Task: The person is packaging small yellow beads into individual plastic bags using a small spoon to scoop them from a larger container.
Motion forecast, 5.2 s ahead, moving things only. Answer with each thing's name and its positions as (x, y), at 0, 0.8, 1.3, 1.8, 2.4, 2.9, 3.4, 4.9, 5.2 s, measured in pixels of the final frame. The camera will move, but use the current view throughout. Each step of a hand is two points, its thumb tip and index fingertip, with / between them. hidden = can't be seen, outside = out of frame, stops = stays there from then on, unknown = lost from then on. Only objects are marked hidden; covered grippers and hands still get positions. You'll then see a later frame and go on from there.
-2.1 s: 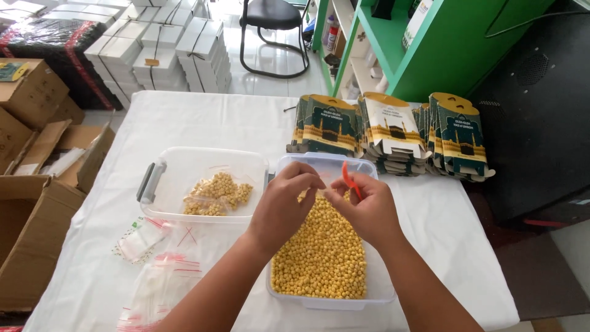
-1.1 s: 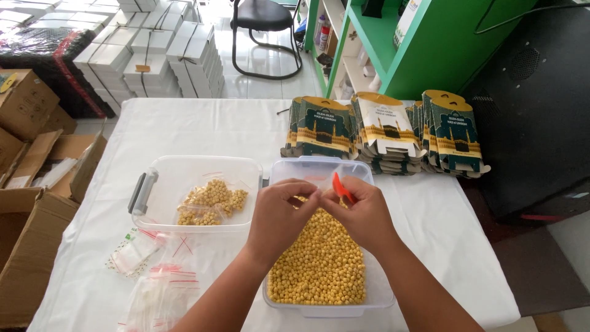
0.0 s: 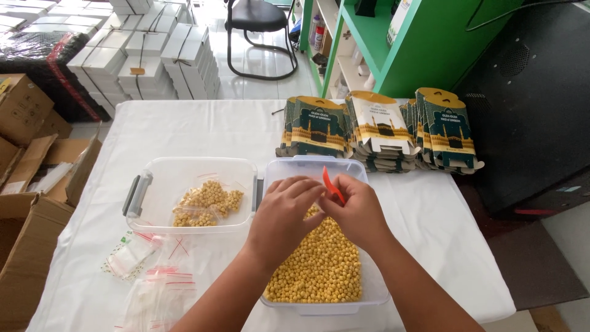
small red plastic spoon: (332, 186) (339, 175) (316, 204) (316, 267) (334, 226) (332, 186) (326, 228) (335, 179) (311, 234)
small clear zip bag: (318, 195) (314, 197) (300, 194) (300, 191) (306, 197) (308, 200) (304, 195) (307, 199) (304, 193)
left hand: (324, 213)/(328, 192) (322, 206)/(324, 180) (307, 203)/(311, 178) (315, 194)/(310, 173) (320, 201)/(314, 179) (320, 207)/(316, 186) (317, 202)/(316, 176) (318, 204)/(312, 184) (315, 194)/(308, 178)
right hand: (316, 200)/(326, 205) (331, 191)/(332, 189) (341, 214)/(338, 213) (328, 257)/(328, 259) (345, 213)/(348, 222) (343, 174)/(355, 180) (339, 215)/(344, 217) (348, 169)/(363, 178) (317, 215)/(324, 221)

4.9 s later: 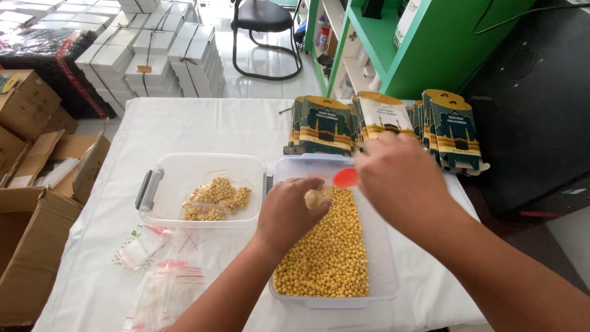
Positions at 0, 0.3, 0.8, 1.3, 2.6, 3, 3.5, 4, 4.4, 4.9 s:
small red plastic spoon: (347, 178) (320, 232) (307, 262) (350, 187) (326, 238) (334, 234) (351, 183) (338, 160) (344, 172) (365, 168)
left hand: (328, 202)/(322, 183) (326, 193)/(318, 177) (327, 195)/(320, 178) (337, 206)/(327, 185) (327, 198)/(320, 181) (329, 200)/(321, 182) (332, 204)/(323, 186) (330, 192)/(318, 183) (334, 185)/(317, 186) (322, 180)/(322, 180)
right hand: (360, 168)/(374, 178) (327, 214)/(333, 220) (318, 249)/(326, 255) (365, 174)/(375, 181) (338, 231)/(342, 227) (346, 225)/(355, 228) (368, 174)/(379, 179) (347, 162)/(372, 165) (319, 203)/(330, 200) (334, 182)/(334, 183)

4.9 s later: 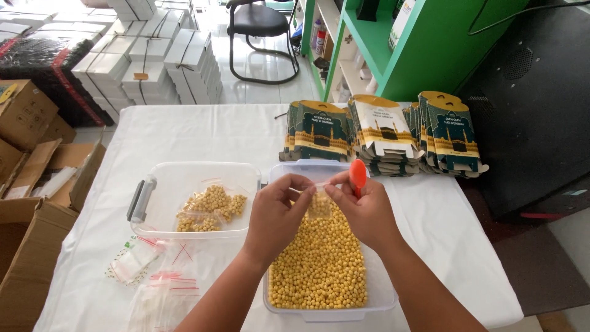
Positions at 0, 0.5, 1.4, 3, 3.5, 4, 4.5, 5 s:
small red plastic spoon: (358, 174) (356, 173) (358, 175) (345, 180) (339, 179) (347, 188) (358, 194) (356, 189)
small clear zip bag: (319, 203) (318, 200) (314, 201) (239, 211) stops
small clear zip bag: hidden hidden hidden hidden hidden (208, 323) (319, 187) (323, 179)
left hand: (314, 188)/(314, 188) (310, 188)/(312, 188) (304, 186)/(308, 190) outside unknown
right hand: (327, 189)/(327, 190) (330, 190)/(329, 190) (328, 193)/(329, 191) (320, 194)/(329, 201) (315, 199)/(322, 203) (317, 202)/(321, 210) (328, 191)/(325, 203) (322, 189)/(327, 203)

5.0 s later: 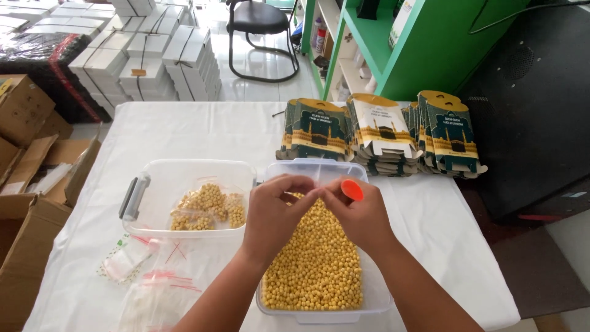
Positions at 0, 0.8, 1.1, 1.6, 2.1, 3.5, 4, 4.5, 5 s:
small red plastic spoon: (352, 190) (329, 200) (341, 191) (339, 192) (346, 185) (325, 248) (343, 195) (335, 227) (312, 285)
small clear zip bag: (319, 179) (310, 181) (323, 185) (319, 185) (320, 198) (304, 198) (316, 211) (308, 201) (309, 202)
left hand: (323, 193)/(315, 185) (310, 192)/(312, 191) (321, 195)/(318, 193) (321, 207)/(328, 176) (328, 205)/(327, 187) (319, 197)/(309, 184) (332, 219)/(320, 201) (321, 202)/(315, 193) (322, 203)/(313, 193)
right hand: (317, 190)/(323, 204) (316, 195)/(320, 197) (312, 195)/(318, 194) (320, 191)/(324, 199) (321, 197)/(329, 198) (341, 235)/(338, 241) (354, 185)/(359, 190) (351, 211)/(353, 213) (326, 268)/(330, 272)

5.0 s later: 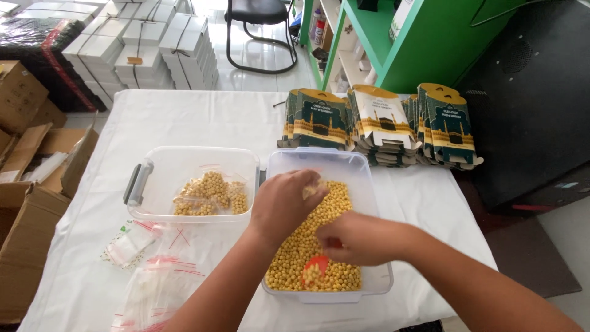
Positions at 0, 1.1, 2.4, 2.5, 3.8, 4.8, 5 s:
small red plastic spoon: (315, 269) (346, 206) (342, 179) (337, 179) (342, 169) stops
left hand: (325, 190)/(317, 181) (325, 194)/(316, 187) (329, 206)/(318, 191) (328, 206)/(317, 191) (314, 176)/(315, 175) (309, 170)/(311, 172) (314, 172)/(313, 174)
right hand: (329, 253)/(333, 257) (360, 196)/(363, 205) (355, 168)/(366, 178) (352, 166)/(364, 174) (327, 176)/(327, 179) (327, 178)/(330, 180) (329, 179)/(331, 182)

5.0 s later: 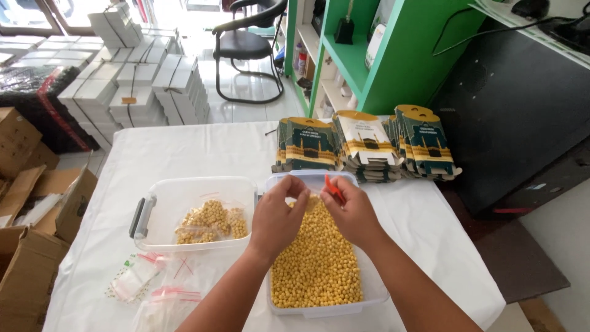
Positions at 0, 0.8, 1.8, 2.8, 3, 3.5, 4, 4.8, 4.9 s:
small red plastic spoon: (332, 187) (321, 191) (334, 186) (332, 189) (332, 187) (332, 197) (338, 215) (342, 201) (336, 206)
small clear zip bag: (314, 199) (311, 209) (312, 203) (232, 232) stops
small clear zip bag: hidden hidden hidden hidden hidden (207, 294) (309, 205) (322, 191) (321, 196)
left hand: (308, 190)/(307, 192) (310, 195)/(312, 197) (295, 184)/(296, 193) outside/(195, 328) outside (196, 305)/(198, 304) (298, 193)/(307, 202) (323, 197)/(322, 194) (322, 198)/(322, 198)
right hand: (322, 196)/(324, 199) (311, 197)/(317, 201) (321, 186)/(329, 200) (318, 197)/(330, 207) (319, 194)/(333, 208) (314, 204)/(326, 211) (309, 214)/(309, 205) (317, 197)/(323, 209) (315, 199)/(323, 213)

